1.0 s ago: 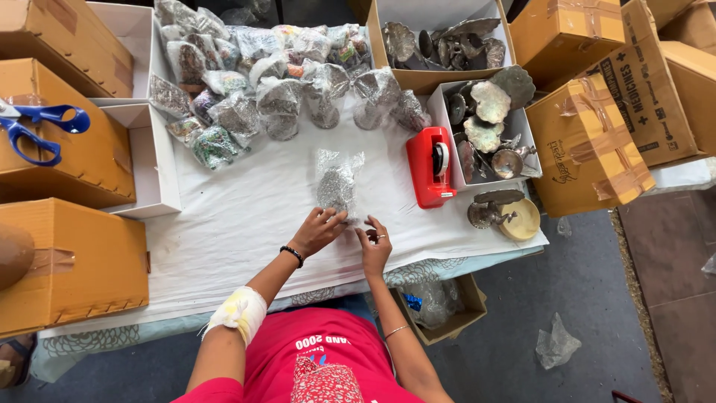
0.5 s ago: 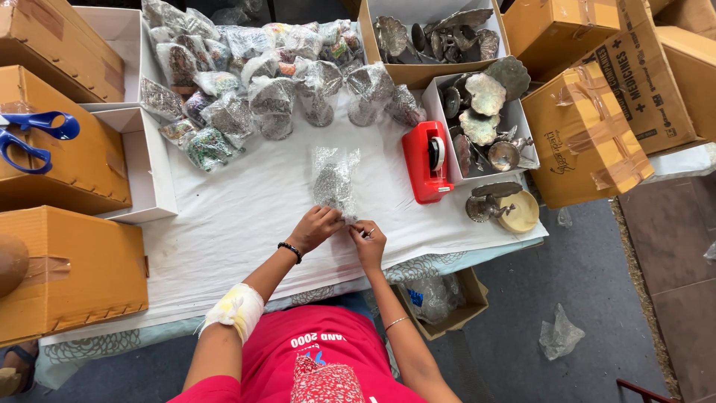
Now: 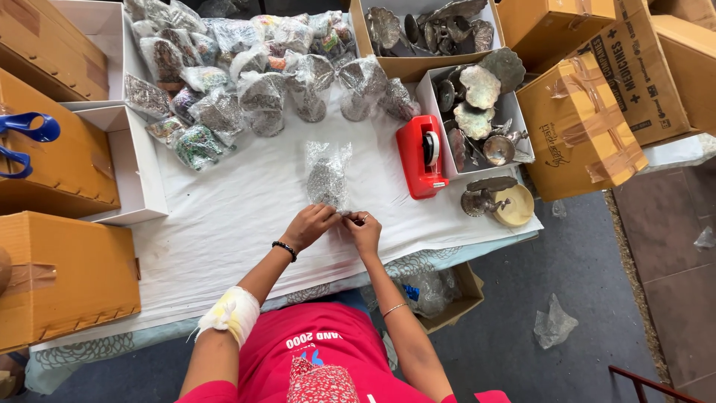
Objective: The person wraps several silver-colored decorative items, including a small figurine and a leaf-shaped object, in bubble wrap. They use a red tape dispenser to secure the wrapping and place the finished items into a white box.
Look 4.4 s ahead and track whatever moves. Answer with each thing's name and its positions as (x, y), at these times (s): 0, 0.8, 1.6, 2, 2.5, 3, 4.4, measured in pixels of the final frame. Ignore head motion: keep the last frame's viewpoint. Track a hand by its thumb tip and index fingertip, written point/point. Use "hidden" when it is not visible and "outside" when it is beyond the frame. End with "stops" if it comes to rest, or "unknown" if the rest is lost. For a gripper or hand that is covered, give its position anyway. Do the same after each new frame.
right hand: (344, 216)/(347, 215) (438, 184)/(440, 176) (411, 215)/(408, 215) (339, 214)/(335, 220) (335, 218)/(349, 226) (377, 232)/(381, 223) (437, 196)/(434, 198)

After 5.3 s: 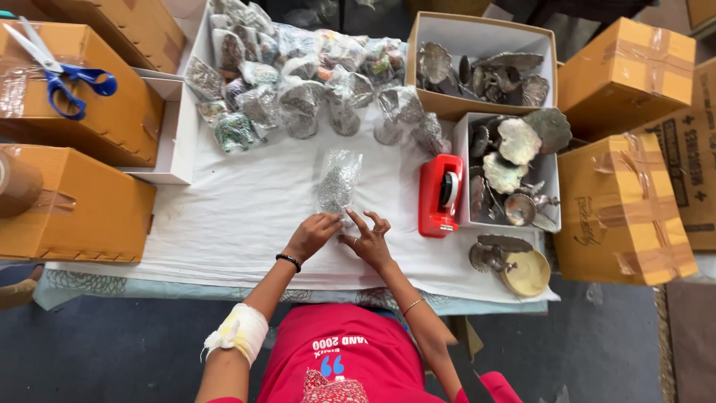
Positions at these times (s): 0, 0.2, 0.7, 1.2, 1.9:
bubble-wrapped silver ornament: (336, 186) (335, 186) (337, 184) (338, 200) (350, 202)
left hand: (332, 230)/(338, 225) (332, 230)/(338, 226) (327, 229)/(335, 217) (313, 188)/(320, 196) (318, 181)/(331, 172)
right hand: (339, 241)/(345, 228) (340, 229)/(339, 218) (339, 222)/(341, 211) (367, 183)/(362, 185) (345, 220)/(350, 199)

